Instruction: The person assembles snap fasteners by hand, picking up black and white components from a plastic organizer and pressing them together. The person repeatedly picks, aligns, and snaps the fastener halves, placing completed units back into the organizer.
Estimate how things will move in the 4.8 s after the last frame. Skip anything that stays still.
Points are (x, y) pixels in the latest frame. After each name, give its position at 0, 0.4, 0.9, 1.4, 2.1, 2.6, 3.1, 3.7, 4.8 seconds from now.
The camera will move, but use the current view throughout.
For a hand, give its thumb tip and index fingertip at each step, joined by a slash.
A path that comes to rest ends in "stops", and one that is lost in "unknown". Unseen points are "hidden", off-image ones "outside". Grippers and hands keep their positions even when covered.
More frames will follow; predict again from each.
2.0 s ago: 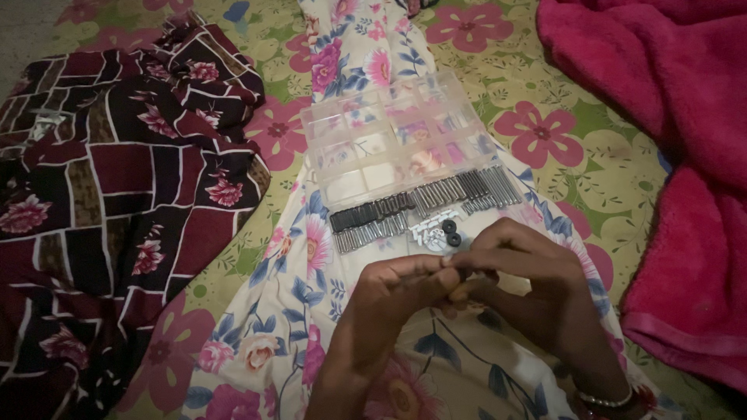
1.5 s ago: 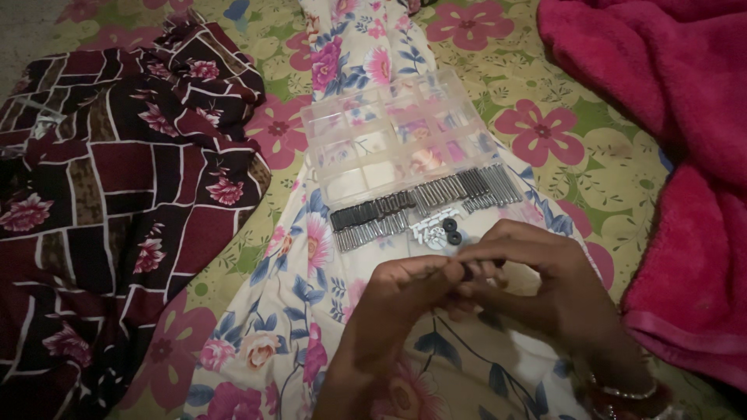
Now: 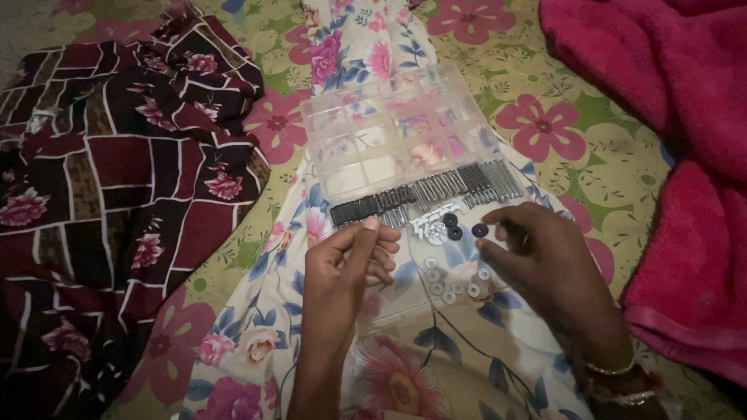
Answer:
black round fastener disc: (480, 230) (479, 230) (473, 226) (466, 225) (464, 225) (463, 224) (463, 224) (464, 222) (458, 229)
right hand: (479, 249)/(483, 230) (486, 247)/(491, 229) (479, 243)/(486, 228) (472, 242)/(481, 225) (484, 238)/(479, 229) (471, 238)/(469, 212) (469, 237)/(471, 215) (469, 239)/(466, 214) (470, 238)/(453, 219)

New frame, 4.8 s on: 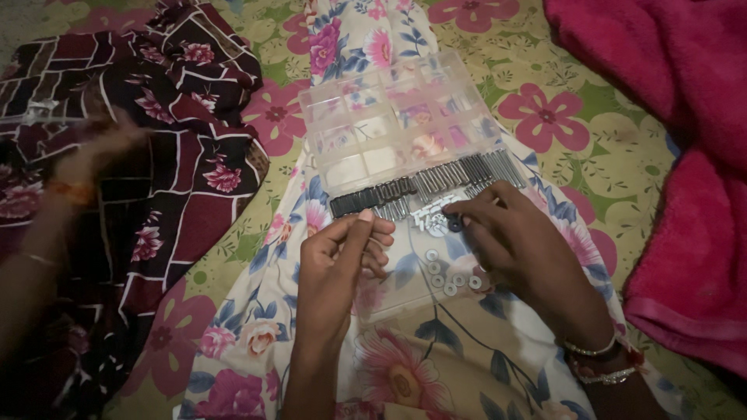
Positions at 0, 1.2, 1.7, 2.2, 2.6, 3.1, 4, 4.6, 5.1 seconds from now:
left hand: (365, 217)/(389, 229) (362, 218)/(386, 231) (363, 218)/(387, 232) (363, 218)/(387, 232) (363, 218)/(387, 231) (362, 216)/(386, 229) (363, 218)/(387, 232) (362, 216)/(384, 227) (375, 232)/(382, 230)
right hand: (469, 230)/(452, 211) (459, 212)/(469, 216) (458, 212)/(468, 216) (456, 211)/(470, 215) (464, 206)/(468, 206) (476, 233)/(482, 219) (480, 229)/(482, 224) (480, 227)/(479, 226) (500, 224)/(498, 226)

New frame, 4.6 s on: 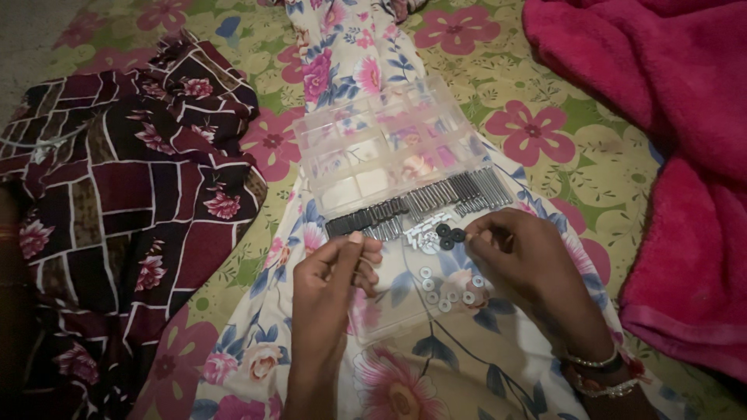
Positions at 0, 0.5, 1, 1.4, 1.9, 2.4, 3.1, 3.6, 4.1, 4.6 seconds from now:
left hand: (356, 238)/(379, 247) (369, 253)/(377, 251) (400, 271)/(400, 258) (419, 276)/(420, 258) (419, 275)/(423, 269) (422, 277)/(429, 266) (424, 277)/(425, 269) (415, 285)/(419, 276) (428, 287)/(419, 283) (417, 289)/(415, 281)
right hand: (472, 244)/(472, 242) (493, 240)/(492, 241) (484, 289)/(481, 264) (474, 285)/(480, 279) (474, 287)/(486, 273) (483, 295)/(474, 277) (473, 290)/(463, 278) (472, 282)/(462, 271) (466, 279)/(465, 274) (467, 276)/(466, 272)

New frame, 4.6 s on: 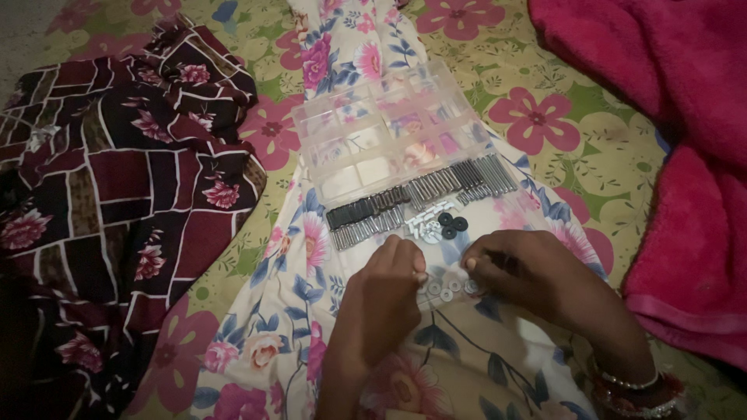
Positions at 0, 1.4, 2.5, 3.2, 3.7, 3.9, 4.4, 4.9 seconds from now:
bunch of silver fastener rings: (449, 286) (450, 288) (455, 287) (456, 287) (445, 275) (438, 267) (445, 265) (448, 254)
left hand: (418, 278)/(416, 270) (416, 293)/(419, 282) (426, 294)/(439, 286) (421, 308)/(431, 292) (433, 281)/(428, 271) (436, 273)/(429, 258) (439, 269)/(440, 252) (435, 251)/(440, 232)
right hand: (468, 264)/(467, 261) (467, 263)/(466, 260) (465, 265)/(469, 267) (465, 264)/(468, 267) (458, 277)/(448, 265) (454, 277)/(442, 271) (460, 273)/(446, 267) (466, 257)/(445, 262)

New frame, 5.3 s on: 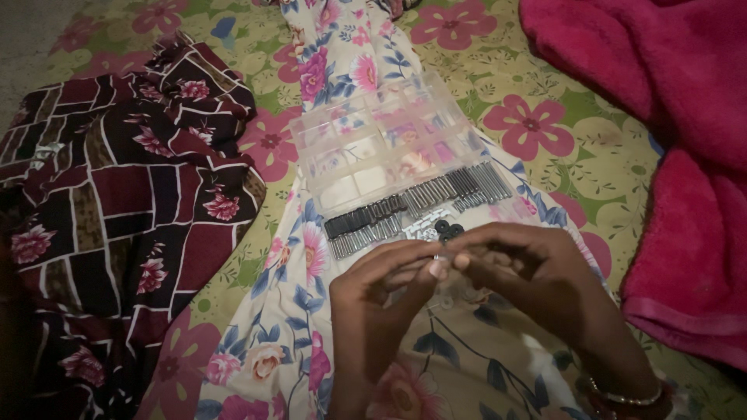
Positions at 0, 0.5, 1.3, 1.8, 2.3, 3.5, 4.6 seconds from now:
bunch of silver fastener rings: (444, 255) (410, 246) (407, 251) (404, 251) (401, 252) (406, 254) (460, 262)
left hand: (437, 269)/(435, 245) (404, 259)/(401, 238) (403, 261)/(401, 241) (401, 260)/(401, 239) (399, 262)/(397, 242) (399, 265)/(403, 242) (448, 279)/(453, 254)
right hand: (467, 268)/(453, 253) (478, 275)/(471, 257) (459, 299)/(477, 285) (463, 295)/(474, 290) (466, 299)/(460, 287) (457, 305)/(454, 291) (476, 269)/(467, 255)

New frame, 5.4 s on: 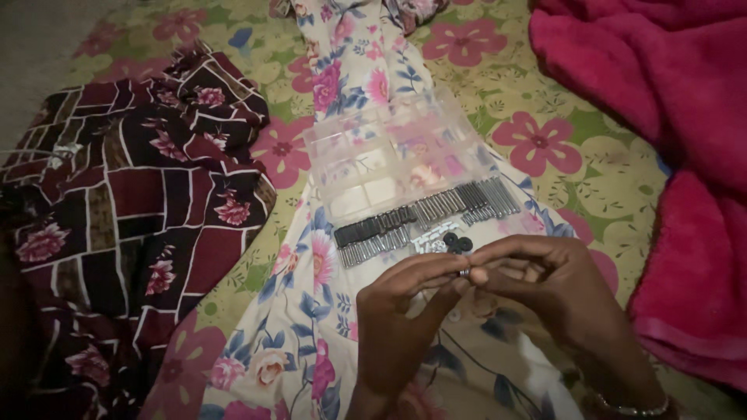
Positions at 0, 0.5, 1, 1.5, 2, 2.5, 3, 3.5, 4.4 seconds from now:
bunch of silver fastener rings: (465, 273) (467, 271) (461, 275) (453, 281) (456, 286) (455, 283) (457, 284) (457, 284) hidden
left hand: (463, 283)/(461, 258) (465, 281)/(462, 260) (459, 287)/(458, 266) (444, 289)/(432, 259) (449, 293)/(438, 269) (449, 291)/(438, 273) (450, 298)/(439, 272) (454, 289)/(447, 274) (379, 250)/(397, 247)
right hand: (480, 278)/(471, 264) (481, 277)/(471, 266) (484, 282)/(470, 275) (464, 307)/(450, 271) (461, 310)/(454, 281) (464, 311)/(455, 279) (461, 308)/(456, 278) (465, 313)/(456, 279) (492, 280)/(488, 252)

